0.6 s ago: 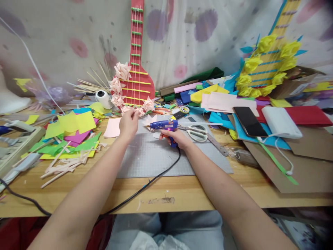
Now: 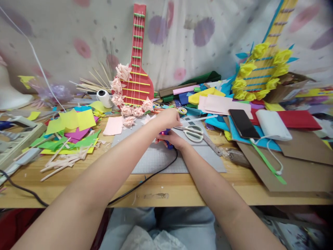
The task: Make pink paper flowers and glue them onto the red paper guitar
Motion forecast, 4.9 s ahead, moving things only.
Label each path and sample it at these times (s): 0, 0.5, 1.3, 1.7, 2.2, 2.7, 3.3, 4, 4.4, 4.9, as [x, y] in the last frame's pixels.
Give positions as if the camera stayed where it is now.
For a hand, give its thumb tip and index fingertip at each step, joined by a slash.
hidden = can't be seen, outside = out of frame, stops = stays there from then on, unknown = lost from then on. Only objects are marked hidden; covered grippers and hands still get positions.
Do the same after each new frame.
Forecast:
blue hot glue gun: [166, 134] [174, 121] [173, 121] [169, 123] [169, 123] [166, 122] [160, 126] [159, 128] stops
pink paper petal: [154, 134] [154, 134] [154, 134] [154, 134] [144, 137] [145, 131] [149, 133] [137, 130] stops
left hand: [180, 126]/[177, 125] [153, 106]/[152, 112] [144, 132]/[146, 128] [141, 129]/[140, 128] [142, 139]/[143, 136] [145, 132]/[145, 131] [151, 132]/[150, 134] [139, 129]/[136, 130] stops
right hand: [155, 136]/[156, 138] [169, 120]/[167, 126] [168, 120]/[166, 125] [163, 123]/[162, 127] [163, 123]/[163, 127] [158, 126]/[157, 125] [153, 132]/[153, 130] [153, 134]/[156, 134] stops

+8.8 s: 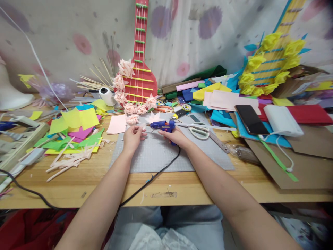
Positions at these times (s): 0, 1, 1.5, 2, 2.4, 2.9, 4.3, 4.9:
blue hot glue gun: [164, 126] [165, 124] [163, 127] [164, 126] [171, 120] [179, 118] [183, 116] [182, 117]
pink paper petal: [143, 128] [145, 128] [144, 128] [145, 128] [144, 128] [142, 125] [146, 121] hidden
left hand: [143, 127]/[142, 129] [145, 128]/[144, 129] [144, 127]/[144, 129] [145, 127]/[144, 129] [145, 127]/[143, 129] [143, 128]/[139, 126] [150, 122]/[146, 122] [150, 122]/[149, 122]
right hand: [158, 131]/[161, 134] [158, 130]/[161, 132] [157, 132]/[159, 133] [158, 131]/[161, 134] [163, 123]/[166, 127] [172, 117]/[172, 124] [175, 116]/[175, 121] [174, 117]/[174, 122]

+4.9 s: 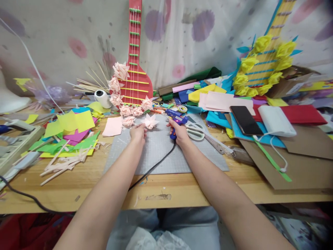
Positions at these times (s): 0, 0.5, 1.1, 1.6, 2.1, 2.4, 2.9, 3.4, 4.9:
small pink paper rose: [128, 122] [128, 122] [128, 122] [128, 122] [128, 122] [128, 122] [128, 122] [128, 122] [138, 122]
left hand: [145, 124]/[144, 124] [145, 124]/[142, 124] [145, 131]/[147, 120] [147, 132]/[149, 117] [147, 132]/[147, 116] [146, 132]/[145, 115] [144, 132]/[143, 116] [141, 126]/[141, 123] [138, 124]/[135, 115]

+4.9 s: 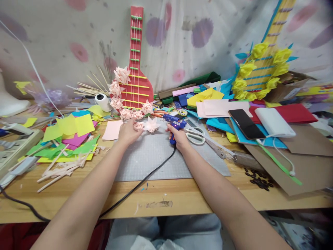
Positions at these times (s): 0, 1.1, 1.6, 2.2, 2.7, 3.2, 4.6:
blue hot glue gun: [175, 123] [175, 124] [174, 124] [174, 124] [175, 124] [175, 125] [158, 135]
pink paper petal: hidden hidden hidden [127, 129] [127, 129] [125, 126] [137, 135]
left hand: [139, 128]/[135, 119] [121, 120]/[121, 122] [119, 131]/[120, 133] [130, 131]/[125, 131] [127, 132]/[124, 131] [124, 123]/[121, 125] [141, 136]/[138, 136]
right hand: [167, 125]/[168, 128] [168, 125]/[168, 129] [167, 125]/[168, 129] [167, 125]/[168, 128] [167, 125]/[168, 129] [167, 126]/[168, 129] [153, 141]/[153, 138]

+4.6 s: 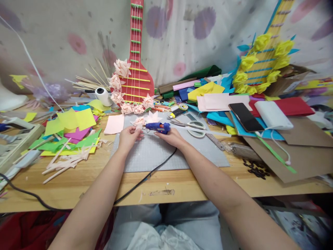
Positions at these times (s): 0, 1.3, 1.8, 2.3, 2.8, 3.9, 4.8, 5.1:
blue hot glue gun: [159, 128] [163, 124] [159, 128] [159, 128] [162, 125] [179, 117] stops
pink paper petal: [139, 128] [141, 128] [140, 128] [140, 128] [140, 128] [146, 119] hidden hidden
left hand: [143, 129]/[140, 130] [145, 129]/[141, 130] [142, 129]/[141, 129] [144, 129]/[141, 129] [143, 129]/[141, 129] [145, 119]/[146, 119] [152, 123]/[151, 122] [153, 126]/[151, 123]
right hand: [154, 134]/[155, 131] [156, 129]/[157, 131] [154, 134]/[154, 131] [154, 134]/[154, 131] [156, 130]/[157, 130] [172, 117]/[172, 121] stops

